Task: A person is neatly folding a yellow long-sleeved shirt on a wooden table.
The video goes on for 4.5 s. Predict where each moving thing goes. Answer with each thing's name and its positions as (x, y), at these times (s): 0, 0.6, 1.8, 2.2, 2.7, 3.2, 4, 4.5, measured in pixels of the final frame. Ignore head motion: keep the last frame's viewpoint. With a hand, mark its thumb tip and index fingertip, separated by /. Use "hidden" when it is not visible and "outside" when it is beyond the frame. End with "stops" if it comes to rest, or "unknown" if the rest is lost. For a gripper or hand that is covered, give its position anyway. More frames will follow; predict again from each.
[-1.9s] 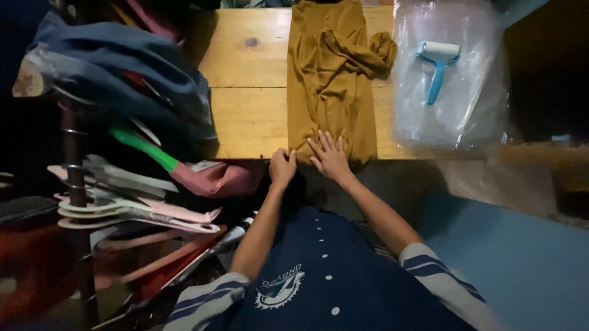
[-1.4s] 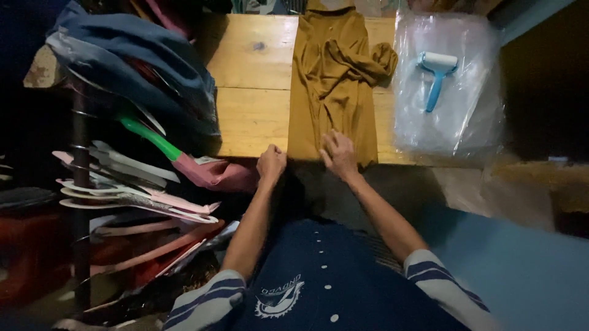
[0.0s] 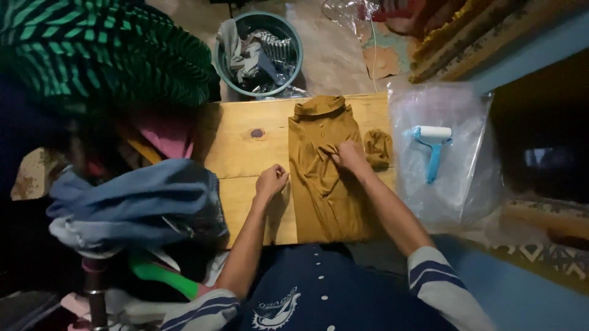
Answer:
mustard yellow long-sleeved shirt: (329, 173) (332, 167) (331, 169) (329, 169) (332, 170) (329, 169) (334, 178) (335, 183)
left hand: (287, 175)/(284, 174) (292, 134)/(297, 120) (312, 146)/(310, 127) (317, 152)/(313, 130) (319, 149)/(306, 136) (337, 180)/(330, 179) (334, 201)/(324, 204) (324, 229)/(315, 227)
right hand: (331, 159)/(341, 152) (349, 178)/(358, 176) (337, 194)/(349, 180) (364, 216)/(359, 186) (355, 177)/(349, 169) (323, 188)/(330, 175) (325, 219)/(333, 215) (326, 252)/(329, 241)

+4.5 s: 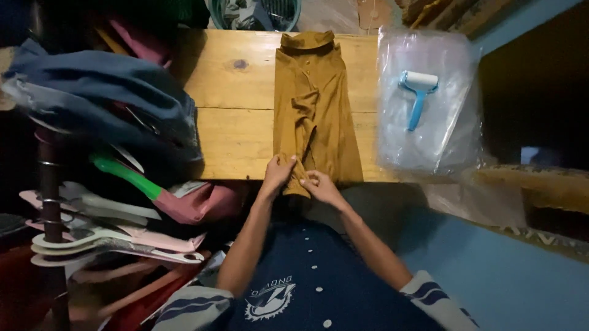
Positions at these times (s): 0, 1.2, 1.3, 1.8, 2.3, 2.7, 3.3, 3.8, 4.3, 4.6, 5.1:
mustard yellow long-sleeved shirt: (315, 112) (312, 111) (313, 110) (314, 109) (314, 99) (313, 99) (314, 100) (313, 98) (315, 99) (313, 91) (315, 99)
left hand: (299, 157)/(291, 159) (295, 105)/(289, 113) (284, 101)/(284, 108) (284, 100)/(278, 108) (283, 78)/(283, 86) (277, 48)/(274, 59) (280, 47)/(281, 53) (264, 50)/(268, 48) (278, 65)/(275, 67) (279, 59)/(276, 37) (296, 89)/(287, 65)
right hand: (299, 182)/(305, 174) (312, 138)/(312, 147) (316, 141)/(314, 149) (311, 146)/(313, 149) (305, 130)/(314, 128) (270, 102)/(284, 93) (276, 114)/(275, 109) (273, 124)/(279, 103) (272, 125)/(275, 112) (277, 122)/(283, 102) (277, 128)/(286, 108)

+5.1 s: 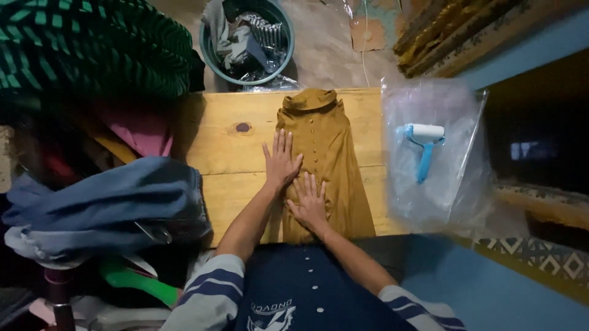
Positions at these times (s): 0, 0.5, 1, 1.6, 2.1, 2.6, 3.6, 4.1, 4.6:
mustard yellow long-sleeved shirt: (322, 167) (322, 161) (318, 162) (315, 167) (316, 172) (318, 178) (315, 173) (313, 177) (317, 167)
left hand: (302, 156)/(291, 132) (294, 119)/(282, 99) (279, 130)/(266, 113) (287, 222)/(277, 218) (295, 234)/(289, 234) (300, 238)/(298, 233) (290, 251)/(282, 245) (280, 250)/(274, 242) (279, 178)/(280, 174)
right hand: (286, 200)/(293, 179) (284, 185)/(289, 161) (284, 185)/(290, 161) (326, 230)/(326, 226) (308, 237)/(312, 230) (322, 230)/(320, 231) (307, 246)/(310, 240) (313, 234)/(317, 230) (319, 203)/(319, 202)

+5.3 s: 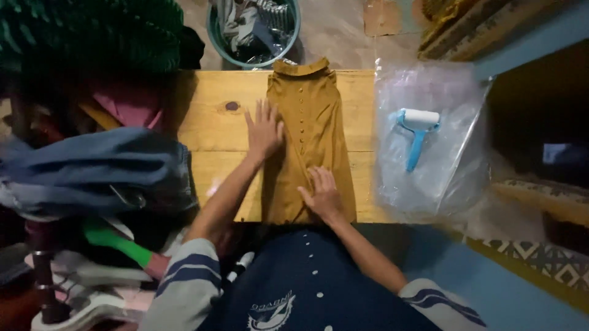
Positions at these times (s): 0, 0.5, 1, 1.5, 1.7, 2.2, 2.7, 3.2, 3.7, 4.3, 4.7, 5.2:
mustard yellow long-sleeved shirt: (306, 145) (308, 146) (302, 146) (301, 155) (304, 156) (302, 167) (303, 175) (305, 159) (303, 170) (309, 172) (311, 159) (311, 156)
left hand: (282, 123)/(278, 106) (299, 132)/(287, 110) (295, 107)/(285, 81) (287, 159)/(269, 136) (283, 211)/(266, 190) (269, 223)/(254, 211) (254, 216)/(250, 217) (273, 220)/(271, 221) (268, 233)/(250, 215) (266, 184)/(279, 189) (277, 192)/(275, 182) (280, 187)/(270, 166)
right hand: (297, 188)/(308, 169) (295, 180)/(303, 158) (291, 153)/(299, 130) (310, 177)/(313, 156) (330, 213)/(343, 195) (349, 227)/(359, 220) (344, 231)/(349, 221) (336, 222)/(336, 227) (338, 235)/(350, 218) (351, 190)/(340, 193) (339, 201)/(347, 188) (348, 166)/(355, 150)

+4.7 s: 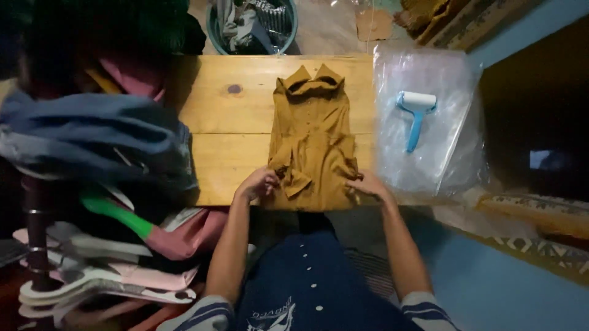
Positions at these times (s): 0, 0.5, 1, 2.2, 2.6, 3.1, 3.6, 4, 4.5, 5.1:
mustard yellow long-sleeved shirt: (312, 143) (312, 138) (314, 131) (309, 131) (312, 132) (310, 117) (312, 126) stops
left hand: (278, 176)/(276, 168) (282, 168)/(272, 150) (291, 81)/(289, 50) (289, 68)/(288, 58) (292, 73)/(288, 70) (286, 57)/(273, 41) (283, 140)/(269, 143) (275, 133)/(269, 131) (294, 163)/(293, 156) (288, 170)/(296, 151)
right hand: (341, 183)/(347, 172) (349, 145)/(355, 131) (340, 73)/(337, 53) (337, 68)/(334, 56) (338, 70)/(338, 63) (339, 58)/(341, 47) (348, 138)/(356, 140) (339, 133)/(352, 131) (341, 136)/(346, 137) (344, 135)/(350, 143)

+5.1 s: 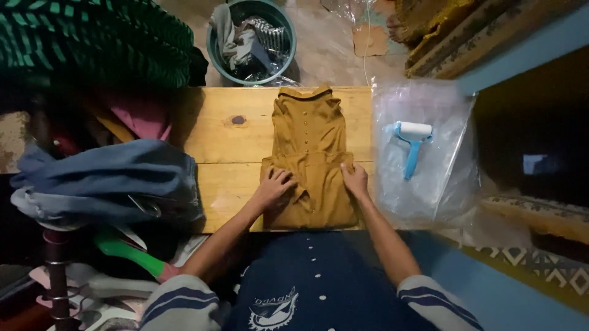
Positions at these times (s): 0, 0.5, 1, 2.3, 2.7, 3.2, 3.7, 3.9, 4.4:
mustard yellow long-sleeved shirt: (309, 159) (311, 158) (309, 156) (309, 156) (309, 158) (308, 157) (309, 158) (308, 160) (310, 142)
left hand: (287, 199)/(295, 182) (283, 148)/(275, 139) (278, 170)/(271, 171) (294, 194)/(291, 192) (299, 198)/(294, 197) (280, 191)/(277, 169) (280, 178)/(280, 173) (294, 181)/(283, 176) (285, 117)/(284, 110)
right hand: (340, 164)/(346, 172) (336, 164)/(344, 167) (334, 169)/(338, 167) (324, 194)/(322, 189) (317, 200)/(318, 197) (331, 196)/(333, 173) (331, 187)/(333, 184) (317, 193)/(329, 189) (331, 122)/(335, 111)

